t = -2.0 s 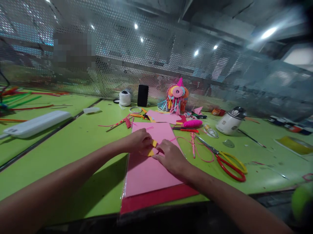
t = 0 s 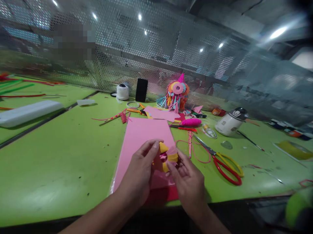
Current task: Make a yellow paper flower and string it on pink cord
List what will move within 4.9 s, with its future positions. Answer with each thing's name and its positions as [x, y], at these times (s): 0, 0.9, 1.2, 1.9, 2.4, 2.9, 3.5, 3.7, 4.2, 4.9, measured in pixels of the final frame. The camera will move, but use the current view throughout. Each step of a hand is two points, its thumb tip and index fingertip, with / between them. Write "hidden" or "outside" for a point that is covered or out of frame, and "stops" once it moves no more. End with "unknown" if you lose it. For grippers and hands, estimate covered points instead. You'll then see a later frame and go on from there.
yellow and pink paper flower: [166, 158] [170, 167] [172, 172] [175, 181] [173, 181] [174, 180] [174, 181] [174, 181] [173, 181] [172, 178]
pink cord: [179, 143] [178, 147] [178, 149] [177, 152] stops
left hand: [160, 142]/[164, 139] [165, 170]/[169, 163] [164, 175]/[169, 169] [165, 186]/[171, 181] [164, 182]/[171, 177] [164, 184]/[170, 177] [165, 186]/[171, 179] [165, 186]/[171, 179] [166, 185]/[172, 179] [164, 182]/[170, 175]
right hand: [169, 163]/[172, 147] [179, 179]/[180, 169] [181, 181]/[180, 172] [182, 185]/[179, 176] [180, 186]/[179, 178] [180, 186]/[178, 176] [180, 186]/[178, 177] [181, 186]/[178, 176] [180, 186]/[177, 177] [184, 188]/[179, 175]

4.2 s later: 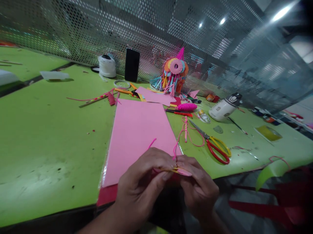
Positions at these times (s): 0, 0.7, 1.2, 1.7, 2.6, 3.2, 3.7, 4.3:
yellow and pink paper flower: [175, 170] [173, 167] [180, 171] [181, 172] [180, 170] [177, 176] [177, 174] [177, 173]
left hand: [167, 176]/[177, 171] [165, 172]/[173, 167] [171, 180]/[182, 176] [173, 186]/[184, 182] [173, 185]/[186, 184] [172, 184]/[188, 177] [163, 179]/[180, 173] [165, 181]/[178, 175]
right hand: [180, 173]/[178, 166] [183, 175]/[181, 164] [187, 175]/[185, 163] [187, 175]/[185, 164] [186, 175]/[184, 164] [188, 177]/[185, 171] [187, 176]/[184, 168] [188, 175]/[184, 166]

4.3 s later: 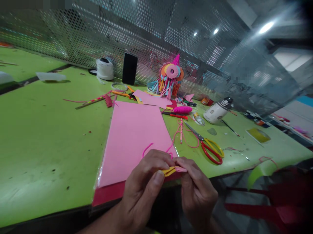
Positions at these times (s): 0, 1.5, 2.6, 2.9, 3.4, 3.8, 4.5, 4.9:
yellow and pink paper flower: [171, 171] [166, 150] [142, 156] [148, 149] [140, 154] stops
pink cord: [174, 140] [176, 137] [157, 175] [150, 158] [175, 141] [178, 143] stops
left hand: [160, 178]/[172, 171] [174, 167]/[154, 132] [131, 148]/[150, 148] [131, 136]/[154, 144] [127, 142]/[150, 142] [124, 145]/[150, 143] [128, 144]/[149, 142] [128, 144]/[150, 142]
right hand: [182, 174]/[178, 164] [174, 161]/[174, 149] [155, 151]/[147, 151] [155, 154]/[146, 148] [148, 159]/[132, 153] [148, 161]/[133, 155] [149, 161]/[136, 152] [149, 161]/[134, 152]

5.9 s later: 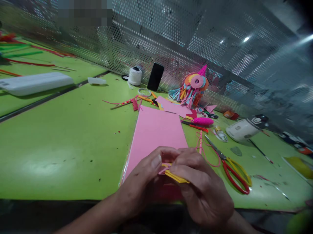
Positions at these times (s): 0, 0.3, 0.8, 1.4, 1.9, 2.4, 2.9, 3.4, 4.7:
yellow and pink paper flower: [171, 174] [171, 175] [171, 176] [172, 172] [173, 174] [173, 172] [173, 172] [173, 171] [174, 166]
left hand: [161, 158]/[180, 157] [164, 162]/[181, 159] [163, 164]/[180, 157] [168, 170]/[182, 156] [168, 172]/[182, 157] [169, 170]/[183, 155] [169, 172]/[182, 155] [170, 171]/[183, 155] [165, 156]/[179, 150]
right hand: [182, 179]/[172, 171] [181, 181]/[167, 177] [181, 182]/[170, 175] [180, 182]/[173, 173] [180, 183]/[173, 174] [180, 181]/[174, 172] stops

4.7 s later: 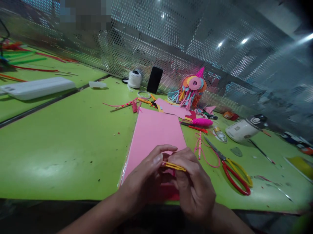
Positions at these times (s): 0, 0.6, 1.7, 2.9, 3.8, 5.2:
yellow and pink paper flower: [171, 165] [171, 158] [169, 153] [175, 156] [173, 158] [172, 136]
pink cord: [214, 166] [220, 172] [199, 133] [194, 135] [196, 136] [194, 144]
pink cord-wrapped stick: [200, 144] [200, 144] [200, 144] [200, 144] [200, 144] [209, 128]
left hand: [162, 156]/[176, 150] [171, 152]/[178, 154] [173, 158]/[179, 157] [166, 158]/[180, 156] [167, 162]/[181, 159] [164, 137]/[173, 138]

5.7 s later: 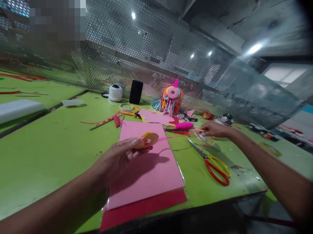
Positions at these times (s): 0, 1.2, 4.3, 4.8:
yellow and pink paper flower: [147, 140] [151, 146] [153, 154] [155, 155]
pink cord: [174, 136] [165, 150] [177, 155] [171, 160]
pink cord-wrapped stick: [201, 131] hidden hidden [177, 148]
left hand: [139, 142]/[146, 142] [143, 152]/[151, 146] [145, 162]/[156, 153] [148, 162]/[157, 155]

